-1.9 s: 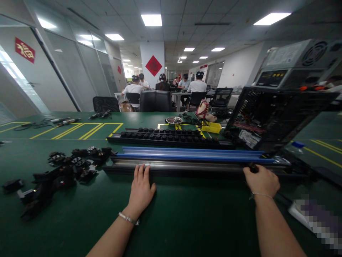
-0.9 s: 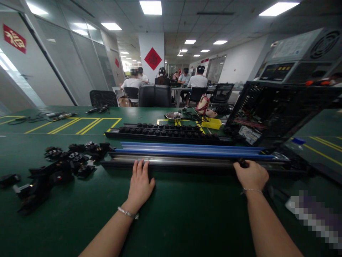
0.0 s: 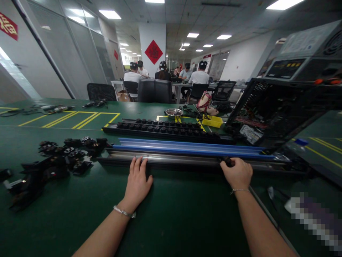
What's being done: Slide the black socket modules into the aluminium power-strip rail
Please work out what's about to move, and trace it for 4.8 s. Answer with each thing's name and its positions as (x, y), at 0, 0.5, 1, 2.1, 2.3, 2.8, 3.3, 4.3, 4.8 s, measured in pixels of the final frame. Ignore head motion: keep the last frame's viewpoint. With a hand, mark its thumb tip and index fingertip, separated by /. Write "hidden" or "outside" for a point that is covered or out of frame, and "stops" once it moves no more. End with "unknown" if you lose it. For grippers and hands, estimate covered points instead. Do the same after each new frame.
black socket module: (228, 162) (220, 161) (214, 161) (203, 160) (203, 160) (200, 161) (198, 160) (189, 159) (184, 158)
right hand: (224, 162)/(228, 162) (216, 161)/(221, 162) (209, 161)/(215, 162) (198, 160)/(203, 160) (198, 160)/(203, 159) (195, 160)/(200, 159) (194, 161)/(199, 158) (196, 162)/(193, 160) (191, 163)/(188, 160)

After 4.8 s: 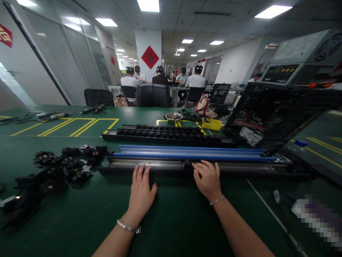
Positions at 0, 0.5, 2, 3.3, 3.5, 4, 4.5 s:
black socket module: (188, 164) (184, 165) (178, 165) (170, 164) (170, 164) (167, 164) (164, 164)
right hand: (195, 169)/(192, 165) (192, 171)/(188, 165) (189, 175)/(183, 164) (183, 175)/(175, 162) (183, 175)/(175, 162) (180, 176)/(172, 162) (177, 176)/(169, 162)

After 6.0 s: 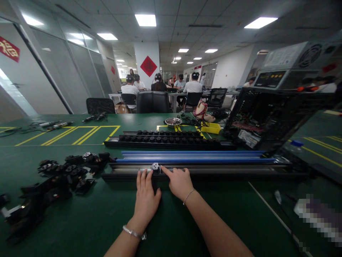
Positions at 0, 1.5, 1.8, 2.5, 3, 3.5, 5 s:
black socket module: (156, 168) (152, 167) (150, 167) (140, 168) (133, 168) (126, 169) (110, 168)
left hand: (156, 187)/(152, 171) (161, 180)/(156, 168) (158, 180)/(154, 168) (150, 176)/(145, 167) (142, 174)/(138, 167) (134, 173)/(131, 167) (114, 171)/(115, 166)
right hand: (171, 179)/(162, 167) (168, 180)/(169, 177) stops

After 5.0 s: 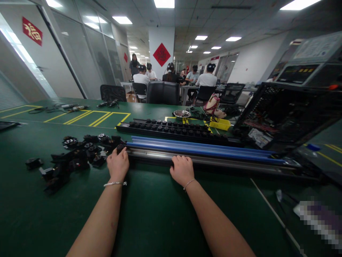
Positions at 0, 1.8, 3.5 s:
black socket module: (121, 148) (114, 143) hidden
left hand: (125, 152)/(125, 148) (125, 151)/(126, 145) (128, 132)/(127, 130)
right hand: (172, 166)/(173, 163) (171, 161)/(172, 157) (213, 138)/(213, 137)

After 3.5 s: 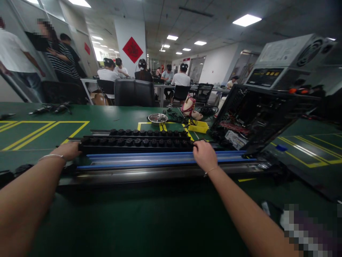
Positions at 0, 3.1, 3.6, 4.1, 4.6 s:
black rail filled with socket modules: (143, 144) (178, 196) (178, 216) (174, 213) (170, 201)
pair of black socket modules: (102, 141) (102, 141) (102, 141) (107, 180) (96, 184)
left hand: (82, 151)/(80, 148) (84, 211)/(83, 203) (103, 214)/(100, 190) (102, 213)/(99, 191) (93, 212)/(90, 192)
right hand: (194, 149)/(193, 146) (270, 185)/(267, 179) (195, 192)/(194, 176) (177, 193)/(177, 180) (176, 191)/(177, 179)

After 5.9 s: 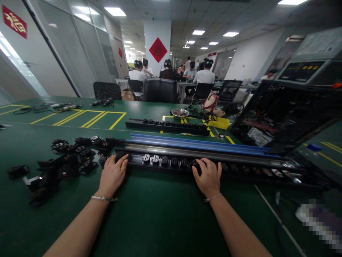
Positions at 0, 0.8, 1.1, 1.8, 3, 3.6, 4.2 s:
pair of black socket modules: (122, 157) (114, 154) (113, 153) (111, 153) (99, 156) (96, 151) (97, 153)
left hand: (126, 161)/(127, 154) (118, 158)/(120, 152) (118, 157)/(120, 152) (116, 156)/(117, 151) (103, 156)/(105, 153) (106, 150)/(104, 149) (139, 158)/(134, 148)

